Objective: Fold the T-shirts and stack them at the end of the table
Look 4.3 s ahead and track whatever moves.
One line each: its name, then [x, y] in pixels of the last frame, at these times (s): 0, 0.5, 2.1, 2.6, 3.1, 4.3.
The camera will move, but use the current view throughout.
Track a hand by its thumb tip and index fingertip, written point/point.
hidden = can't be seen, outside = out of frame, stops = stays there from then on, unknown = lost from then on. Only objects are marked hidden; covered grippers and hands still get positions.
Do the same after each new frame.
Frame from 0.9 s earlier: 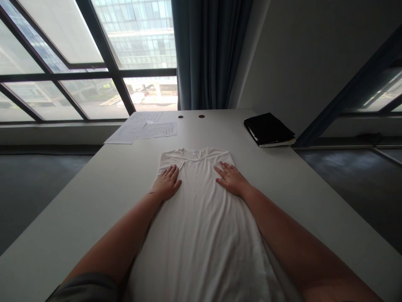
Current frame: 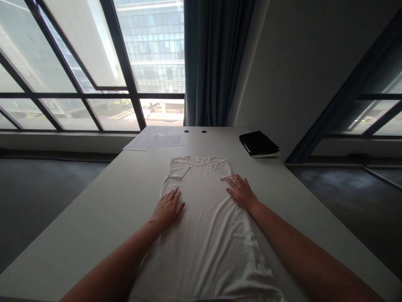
white T-shirt: [203, 214] [202, 221] [193, 219] [191, 215] [205, 214] [208, 205]
left hand: [182, 205]/[180, 193] [160, 248]/[155, 229] [134, 282]/[130, 283] [132, 268]/[129, 275] [177, 290]/[178, 281] [245, 283]/[252, 280]
right hand: [229, 189]/[226, 180] [245, 249]/[242, 229] [163, 170]/[166, 167] [167, 163]/[170, 162] [191, 168]/[194, 162] [223, 165]/[222, 162]

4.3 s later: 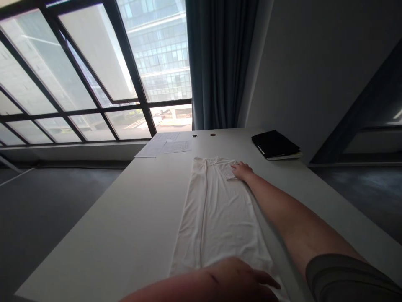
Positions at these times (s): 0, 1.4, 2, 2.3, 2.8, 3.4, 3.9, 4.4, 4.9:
white T-shirt: [219, 214] [207, 213] [208, 212] [207, 214] [208, 205] [208, 217] [211, 208] [211, 204] [211, 204]
left hand: outside [209, 300]/[216, 286] [191, 291]/[205, 265] [173, 273]/[180, 263] [181, 262]/[187, 248] [179, 273]/[191, 269] [190, 219]/[192, 213] [186, 218]/[188, 211] [188, 216]/[189, 210]
right hand: [234, 169]/[233, 165] [209, 167]/[209, 163] [218, 194]/[212, 191] [243, 264]/[225, 257] [231, 254]/[226, 237] [241, 280]/[234, 278] [235, 216]/[237, 221] [234, 217]/[233, 215] [237, 215]/[235, 211]

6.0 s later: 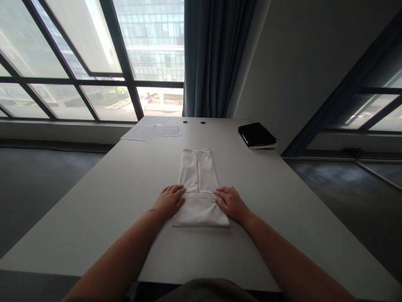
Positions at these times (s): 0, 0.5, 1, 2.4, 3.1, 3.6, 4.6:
white T-shirt: [199, 188] [200, 208] [200, 211] stops
left hand: [183, 199]/[187, 190] [182, 202]/[185, 193] [186, 166]/[186, 159] [183, 188]/[186, 185] [191, 182]/[192, 173] [183, 188]/[185, 180] [182, 244]/[191, 238]
right hand: [217, 200]/[213, 193] [222, 208]/[217, 200] [208, 164]/[206, 159] [220, 188]/[215, 187] [208, 181]/[207, 172] [217, 186]/[211, 181] [217, 262]/[208, 245]

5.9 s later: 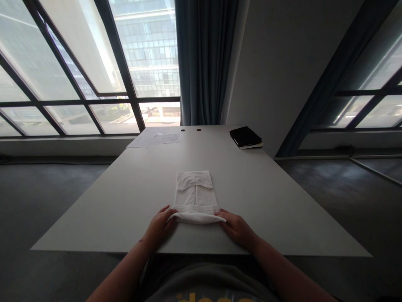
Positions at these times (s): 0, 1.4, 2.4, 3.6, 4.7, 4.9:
white T-shirt: [196, 199] [198, 197] [202, 198] [196, 197] [200, 205] [200, 206]
left hand: [174, 218]/[178, 216] [184, 180]/[186, 179] [194, 188]/[193, 179] [181, 182]/[181, 178] [193, 192]/[195, 187] [193, 191]/[194, 188]
right hand: [220, 222]/[212, 221] [213, 181]/[209, 179] [209, 185]/[208, 176] [210, 188]/[207, 182] [210, 184]/[209, 176] [209, 188]/[209, 176]

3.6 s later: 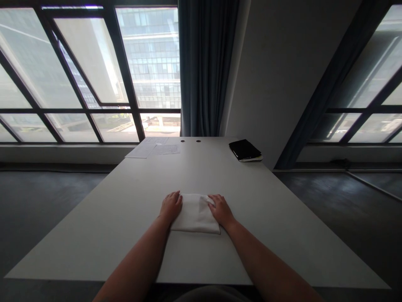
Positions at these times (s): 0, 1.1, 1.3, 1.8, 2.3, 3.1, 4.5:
white T-shirt: [196, 213] [200, 222] [201, 223] [198, 222] [214, 208] [231, 130] [246, 148]
left hand: [181, 196]/[181, 192] [194, 208]/[195, 202] [193, 207]/[194, 203] [189, 203]/[191, 203] [191, 203]/[195, 198] [205, 210]/[209, 199] [218, 193]/[214, 184]
right hand: [210, 203]/[207, 196] [211, 199]/[210, 191] [210, 204]/[210, 190] [209, 217]/[203, 214] [220, 204]/[212, 194] [239, 129]/[242, 123] [233, 180]/[237, 175]

